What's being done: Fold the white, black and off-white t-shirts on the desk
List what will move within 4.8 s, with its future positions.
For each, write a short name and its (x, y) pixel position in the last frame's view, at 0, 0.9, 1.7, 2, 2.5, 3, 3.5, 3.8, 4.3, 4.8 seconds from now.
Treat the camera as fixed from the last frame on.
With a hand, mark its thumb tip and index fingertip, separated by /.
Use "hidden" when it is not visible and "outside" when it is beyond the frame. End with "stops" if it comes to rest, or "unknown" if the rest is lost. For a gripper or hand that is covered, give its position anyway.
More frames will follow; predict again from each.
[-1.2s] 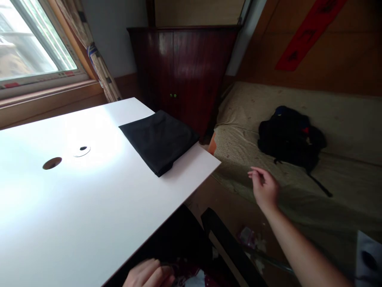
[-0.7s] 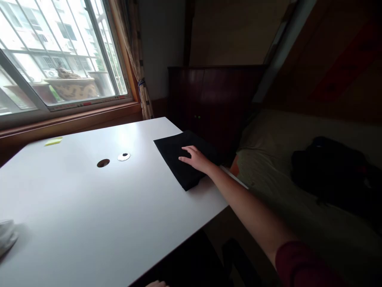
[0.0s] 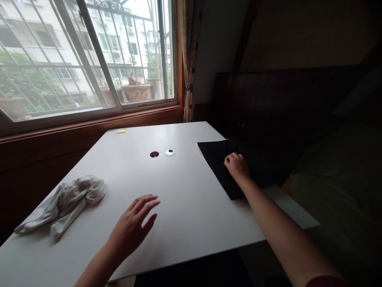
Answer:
left hand: (154, 212)/(161, 203) (136, 178)/(137, 172) (136, 180)/(138, 174) (137, 180)/(138, 174) (153, 167)/(154, 161) (149, 166)/(151, 161) unknown
right hand: (227, 159)/(225, 162) (228, 159)/(227, 160) (227, 159)/(227, 160) (228, 160)/(227, 161) (162, 194)/(155, 183) (135, 253)/(121, 249) (128, 283)/(118, 283) (132, 257)/(120, 238) (132, 240)/(121, 217) (135, 226)/(128, 202)

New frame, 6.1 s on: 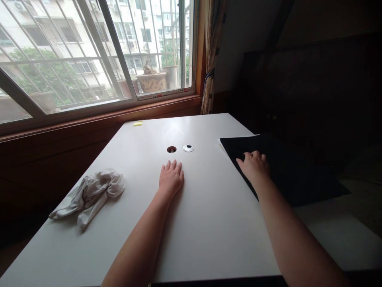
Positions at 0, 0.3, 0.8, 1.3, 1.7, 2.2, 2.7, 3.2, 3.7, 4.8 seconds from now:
black t-shirt: (279, 171) (280, 171) (278, 170) (252, 185) (239, 185) (210, 189) (218, 210) (221, 206) (218, 206) (197, 176)
left hand: (182, 171)/(181, 163) (182, 171)/(180, 164) (182, 171)/(181, 164) (180, 170)/(183, 165) (174, 168)/(178, 163) (171, 165)/(174, 161) (191, 173)/(191, 161) (189, 172)/(191, 168) (190, 169)/(188, 175) unknown
right hand: (239, 159)/(245, 155) (244, 158)/(244, 158) (230, 153)/(232, 156) (193, 181)/(198, 183) (191, 205)/(195, 202) (214, 187)/(220, 194) (209, 161)/(209, 156) (203, 178)/(198, 164) (191, 181)/(198, 170) (268, 147)/(280, 143)

